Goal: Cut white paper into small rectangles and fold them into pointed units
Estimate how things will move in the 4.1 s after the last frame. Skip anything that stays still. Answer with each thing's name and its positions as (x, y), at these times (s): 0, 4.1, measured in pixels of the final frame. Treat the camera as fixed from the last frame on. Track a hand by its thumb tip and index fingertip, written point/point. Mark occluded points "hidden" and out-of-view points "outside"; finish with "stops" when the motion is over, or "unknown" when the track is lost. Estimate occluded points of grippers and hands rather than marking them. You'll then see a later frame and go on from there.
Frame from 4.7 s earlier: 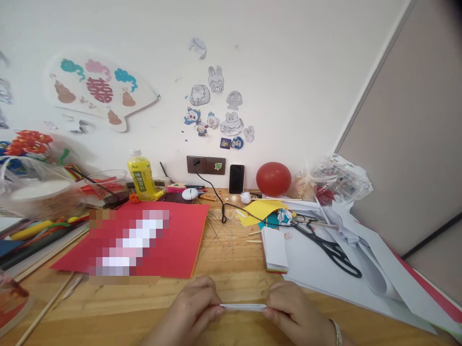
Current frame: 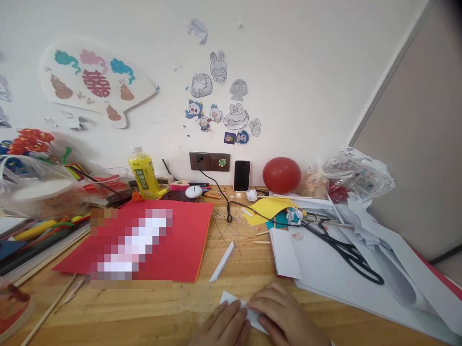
small white paper rectangle: (244, 312) (222, 324)

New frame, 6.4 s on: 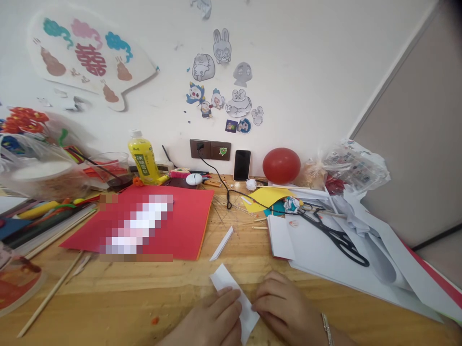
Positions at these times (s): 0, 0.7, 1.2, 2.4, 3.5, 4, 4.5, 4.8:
small white paper rectangle: (236, 301) (242, 297) (240, 293) (240, 294) (259, 331) (263, 334) (264, 339) (264, 339)
right hand: (257, 304)/(250, 314) (256, 315)/(257, 320) (248, 317)/(251, 314) (250, 308)/(252, 304) (258, 295)/(256, 300) (258, 303)/(255, 310) (255, 311)/(260, 321) (255, 311)/(264, 324)

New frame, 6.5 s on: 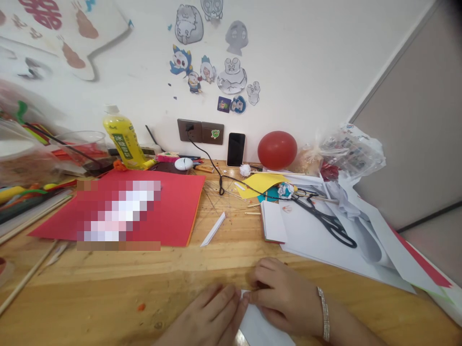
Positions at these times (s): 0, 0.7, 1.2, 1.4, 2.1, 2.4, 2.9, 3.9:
small white paper rectangle: (260, 325) (258, 324) (259, 318) (259, 318) (243, 284) (243, 281) (241, 279) (240, 277)
right hand: (255, 298)/(252, 307) (252, 293)/(246, 298) (266, 291)/(256, 297) (262, 294)/(253, 299) (258, 285)/(248, 288) (256, 290)/(254, 297) (244, 302)/(253, 296) (248, 294)/(254, 292)

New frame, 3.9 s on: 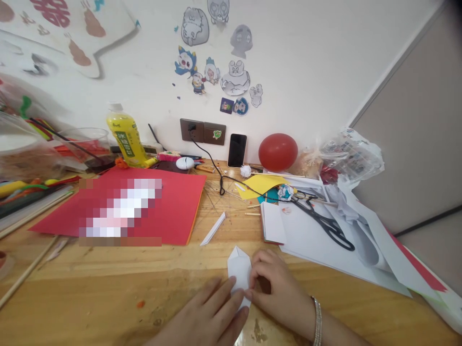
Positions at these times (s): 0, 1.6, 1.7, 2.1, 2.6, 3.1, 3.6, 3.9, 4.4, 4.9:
small white paper rectangle: (240, 277) (235, 267) (234, 266) (246, 295) (248, 301) (248, 303) (249, 302) (249, 302) (249, 305) (249, 308)
left hand: (235, 342)/(247, 310) (227, 302)/(220, 280) (227, 302)/(220, 280) (213, 309)/(236, 289) (221, 315)/(240, 292) (213, 316)/(244, 292) (216, 314)/(243, 292) (214, 311)/(244, 291) (217, 313)/(241, 289) (218, 327)/(242, 291)
right hand: (247, 294)/(253, 292) (252, 277)/(244, 260) (253, 278)/(244, 260) (252, 278)/(247, 270) (250, 282)/(252, 283) (247, 280)/(251, 282) (247, 280)/(251, 282) (247, 279)/(244, 274) (248, 276)/(243, 283) (247, 281)/(239, 281)

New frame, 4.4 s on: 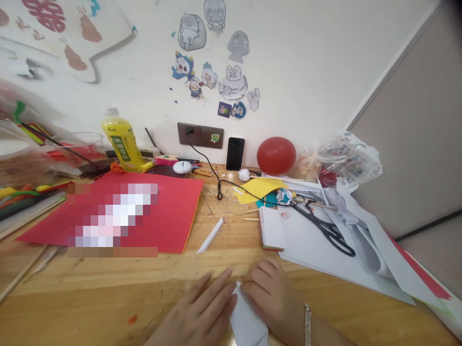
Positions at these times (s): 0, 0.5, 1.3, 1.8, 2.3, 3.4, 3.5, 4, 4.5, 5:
small white paper rectangle: (248, 317) (248, 321) (247, 322) (248, 322) (243, 324) (243, 323) (243, 323) (243, 321) (239, 292) (237, 289)
left hand: (214, 326)/(239, 300) (214, 342)/(239, 303) outside/(238, 302) (231, 343)/(236, 306) (231, 335)/(236, 303) (232, 345)/(239, 304) (231, 341)/(239, 303) (224, 339)/(238, 297) (224, 315)/(226, 296) (220, 308)/(227, 304)
right hand: (246, 286)/(241, 294) (245, 291)/(237, 291) (248, 289)/(242, 288) (248, 292)/(237, 287) (247, 301)/(234, 292) (248, 297)/(243, 299) (251, 298)/(248, 306) (254, 305)/(254, 309) (252, 309)/(255, 313) (260, 289)/(248, 284)

